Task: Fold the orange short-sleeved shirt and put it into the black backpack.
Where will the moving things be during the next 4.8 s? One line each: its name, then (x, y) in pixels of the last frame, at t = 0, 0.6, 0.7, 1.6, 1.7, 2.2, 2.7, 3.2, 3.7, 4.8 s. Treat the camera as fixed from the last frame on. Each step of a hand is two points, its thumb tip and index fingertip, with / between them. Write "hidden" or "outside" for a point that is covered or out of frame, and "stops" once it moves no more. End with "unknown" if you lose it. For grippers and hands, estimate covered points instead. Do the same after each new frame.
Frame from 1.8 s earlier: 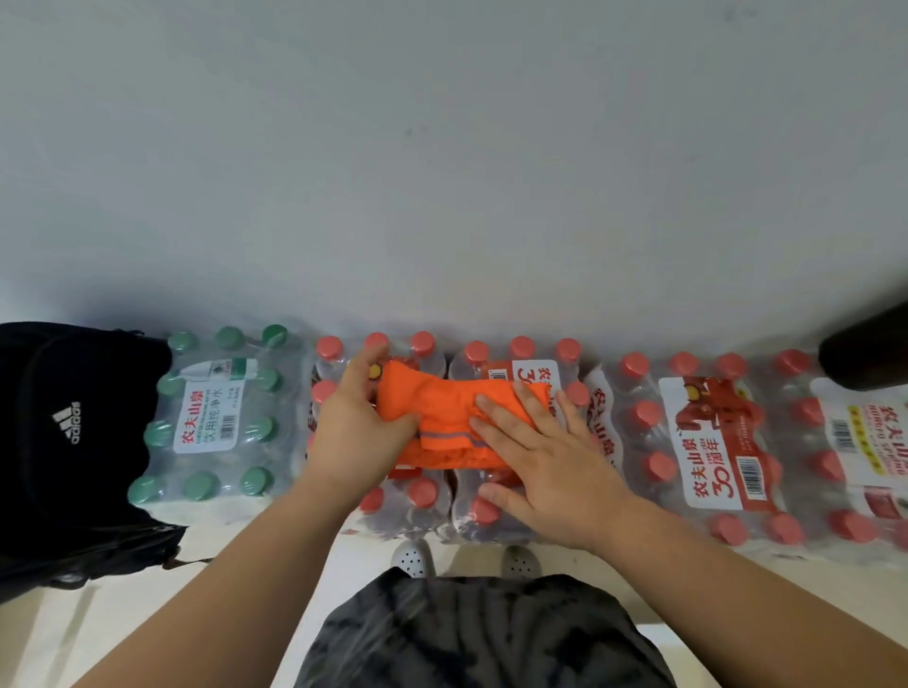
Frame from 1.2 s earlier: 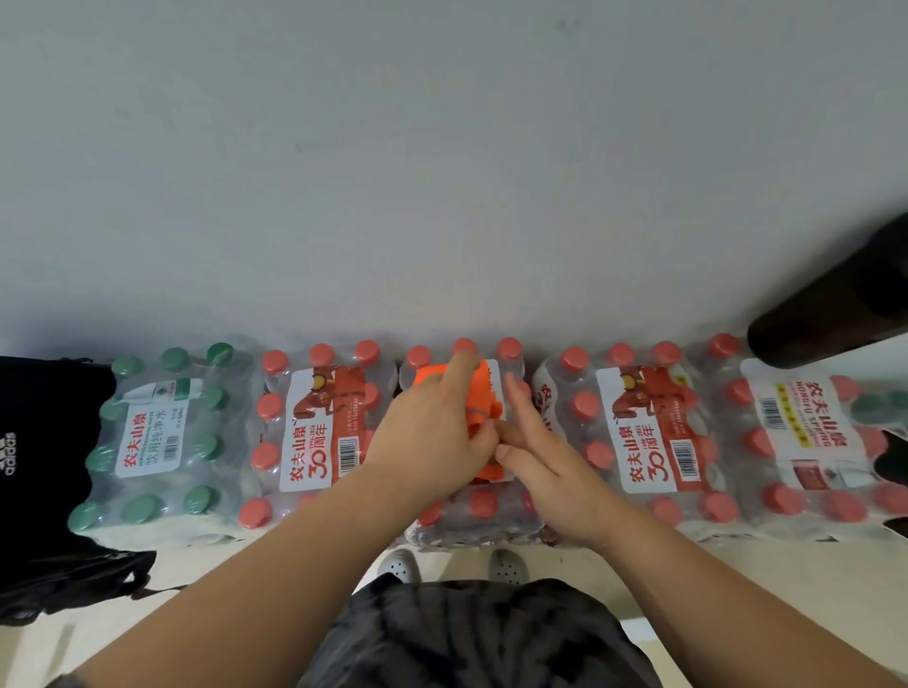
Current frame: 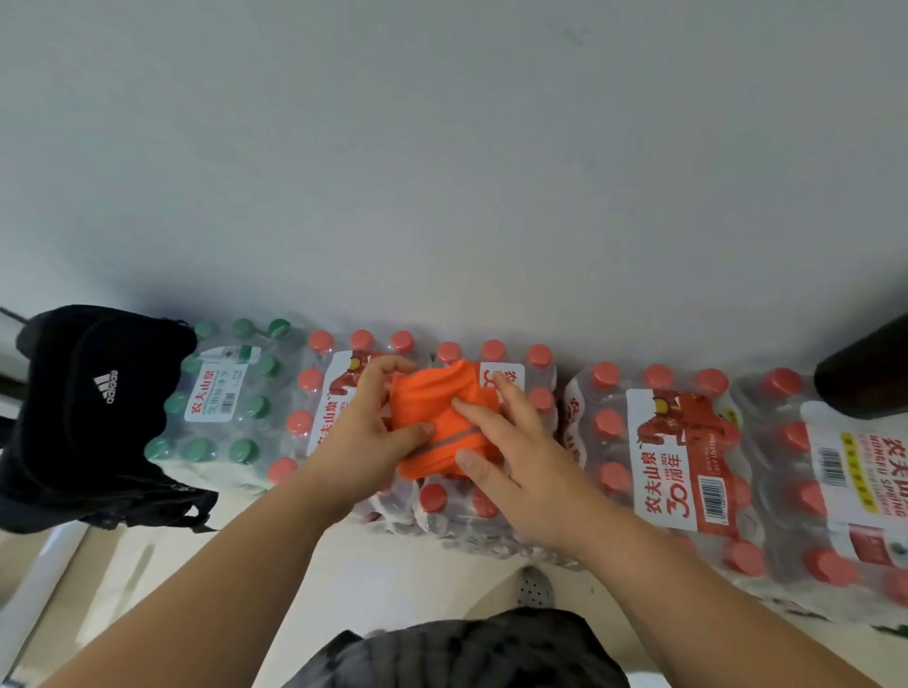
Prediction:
orange short-sleeved shirt: (444, 417) (145, 471) (90, 494) outside (56, 457) (157, 475) (199, 474) (234, 387) stops
black backpack: (96, 418) (96, 418) (96, 418) (100, 418) (98, 418) (75, 414) (71, 414) (60, 416) (71, 428) outside
left hand: (429, 425)/(418, 370) (55, 499)/(43, 474) outside outside (20, 463)/(12, 438) (78, 469)/(92, 464) (142, 473)/(178, 460) outside/(15, 400) (21, 405)/(24, 350) outside
right hand: (460, 452)/(452, 399) (34, 520)/(84, 471) outside/(21, 495) (32, 449)/(46, 419) (43, 457)/(57, 417) (15, 461)/(46, 402) (13, 471)/(37, 407) (9, 463)/(26, 407) (71, 445)/(49, 400) outside

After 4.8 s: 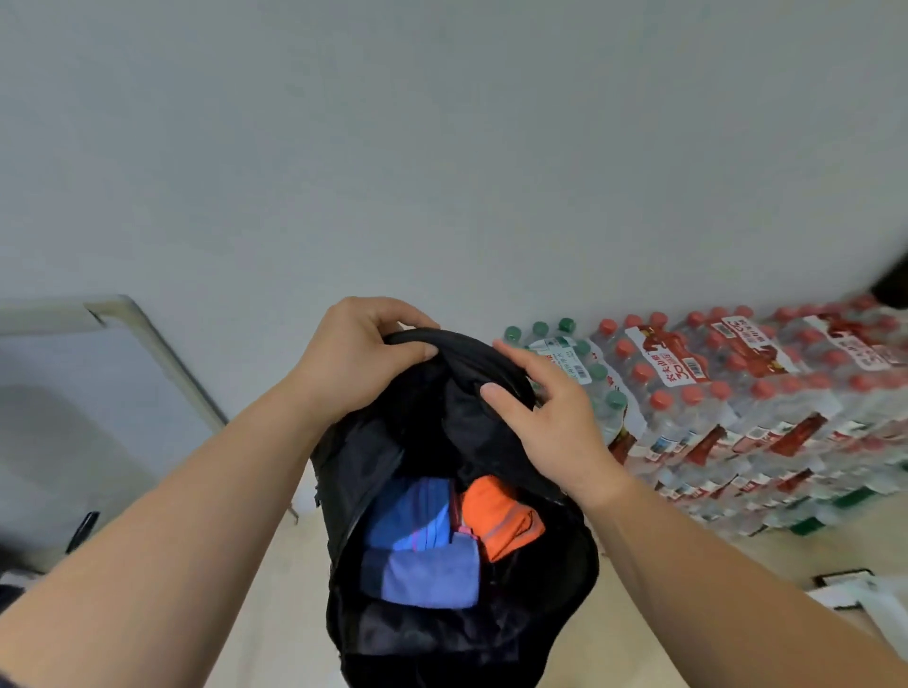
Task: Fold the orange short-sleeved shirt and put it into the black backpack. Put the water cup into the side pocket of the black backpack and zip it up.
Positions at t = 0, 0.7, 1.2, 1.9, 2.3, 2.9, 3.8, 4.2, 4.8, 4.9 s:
black backpack: (448, 518) (599, 324) (622, 285) (580, 333) (643, 291) stops
black shaker cup with orange cap: (894, 284) (894, 284) (894, 284) (894, 284) (894, 284) (894, 284) (852, 286) (799, 266) (718, 263) (707, 257)
left hand: (428, 346)/(437, 333) outside (668, 23)/(676, 6) (648, 157)/(654, 131) (836, 219)/(820, 197) outside/(903, 223) outside outside (878, 223)/outside (866, 215)/outside
right hand: (484, 386)/(491, 345) outside (735, 42)/(721, 37) (689, 176)/(676, 163) (823, 236)/(811, 227) outside outside outside (906, 189)/outside (894, 188)/(884, 160)

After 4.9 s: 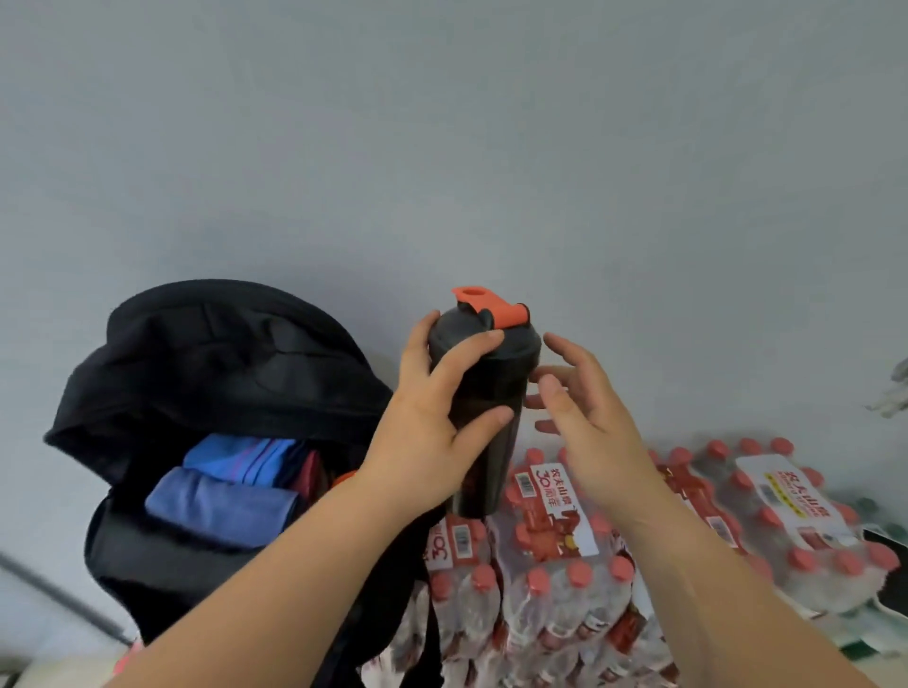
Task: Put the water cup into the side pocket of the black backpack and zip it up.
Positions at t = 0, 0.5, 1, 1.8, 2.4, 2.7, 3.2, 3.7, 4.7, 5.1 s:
black backpack: (238, 479) (251, 500) (292, 485) (311, 486) (283, 480) (293, 479) (307, 477) (308, 477) (310, 486) (317, 479)
black shaker cup with orange cap: (484, 400) (347, 363) (374, 359) (377, 382) (378, 375) (402, 390) (405, 389) (396, 399) (405, 408) (421, 409)
left hand: (506, 412)/(504, 336) (370, 357)/(338, 271) (407, 367)/(388, 297) (402, 379)/(365, 319) (406, 366)/(363, 313) (431, 400)/(404, 339) (407, 400)/(412, 330) (414, 413)/(399, 343) (426, 430)/(417, 379) (422, 434)/(433, 385)
right hand: (545, 377)/(545, 335) (403, 489)/(377, 458) (443, 469)/(426, 458) (452, 453)/(447, 454) (454, 443)/(445, 440) (455, 444)/(446, 439) (456, 443)/(448, 443) (454, 439)/(447, 441) (446, 429)/(439, 430) (451, 428)/(445, 430)

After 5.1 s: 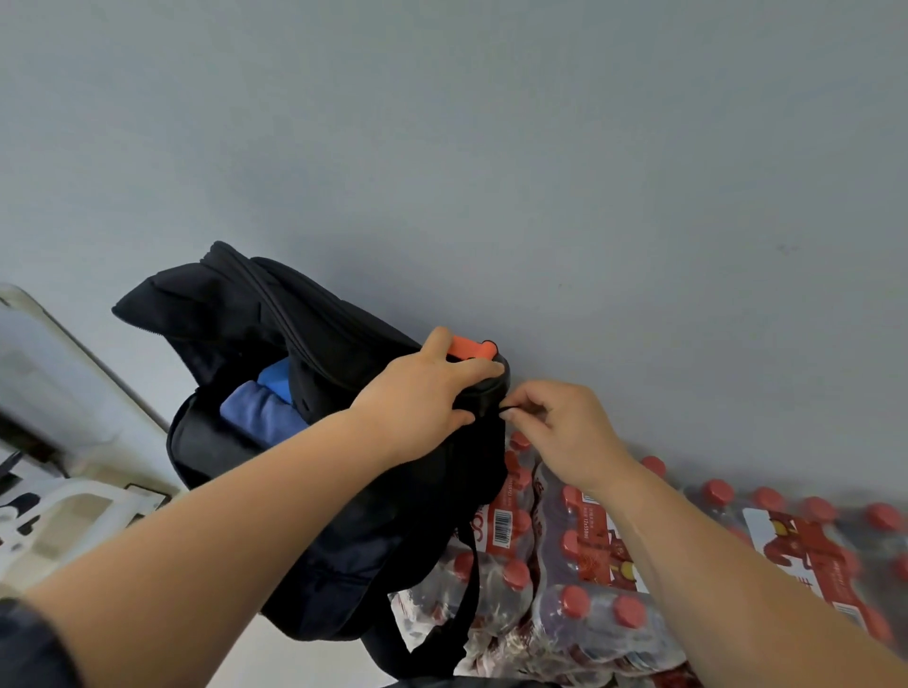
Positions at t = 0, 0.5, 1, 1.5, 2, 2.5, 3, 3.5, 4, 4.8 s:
black backpack: (329, 443) (337, 441) (322, 448) (188, 461) (218, 428) (223, 411) (178, 402) (168, 406) (131, 395) (122, 395)
black shaker cup with orange cap: (478, 380) (481, 378) (457, 381) (428, 382) stops
left hand: (471, 411)/(495, 357) (475, 407)/(499, 351) (408, 410)/(436, 359) (151, 370)/(153, 320) (139, 399)/(158, 382) (196, 397)/(202, 410) (153, 375)/(152, 388) (158, 421)/(164, 397) (164, 374)/(171, 366) (165, 351)/(161, 354)
right hand: (507, 410)/(499, 411) (499, 411)/(512, 406) (506, 418)/(505, 408) (209, 391)/(225, 361) (156, 368)/(126, 302) (179, 381)/(179, 317) (148, 379)/(154, 372) (147, 389)/(142, 410) (104, 354)/(83, 393) (87, 329)/(68, 361)

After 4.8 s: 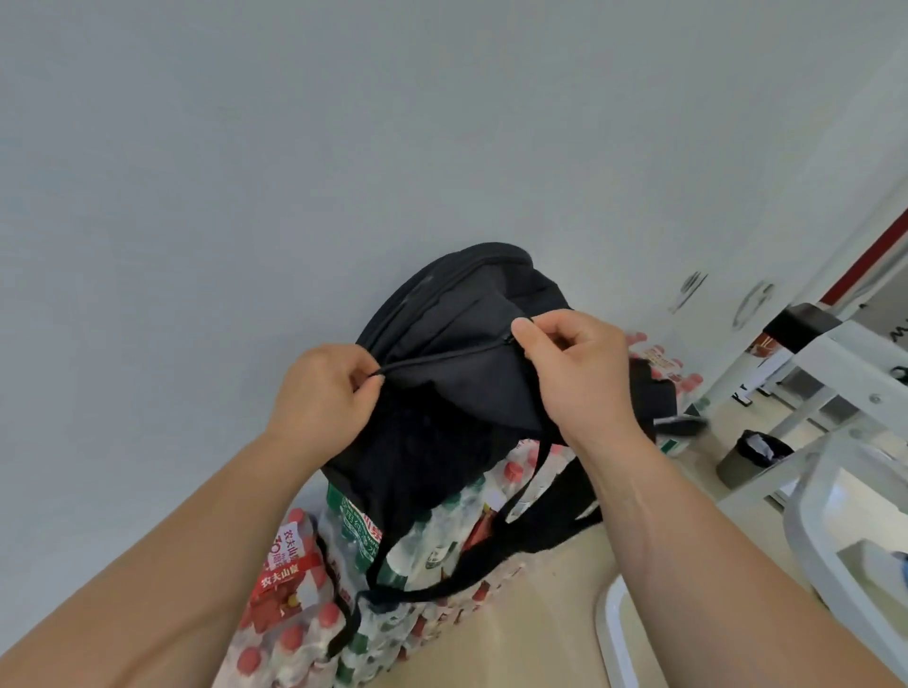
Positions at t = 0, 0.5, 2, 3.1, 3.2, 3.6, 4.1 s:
black backpack: (461, 390) (475, 399) (538, 395) (490, 415) (484, 418) (464, 420) (458, 439)
left hand: (377, 379)/(378, 382) (486, 370)/(478, 372) (569, 357)/(554, 357) (545, 359)/(547, 364) (546, 360)/(546, 364) (537, 372)/(539, 376) (525, 401)/(518, 403)
right hand: (519, 318)/(518, 343) (493, 343)/(501, 367) (569, 342)/(577, 355) (535, 351)/(536, 365) (533, 354)/(534, 368) (525, 370)/(527, 385) (512, 349)/(509, 356)

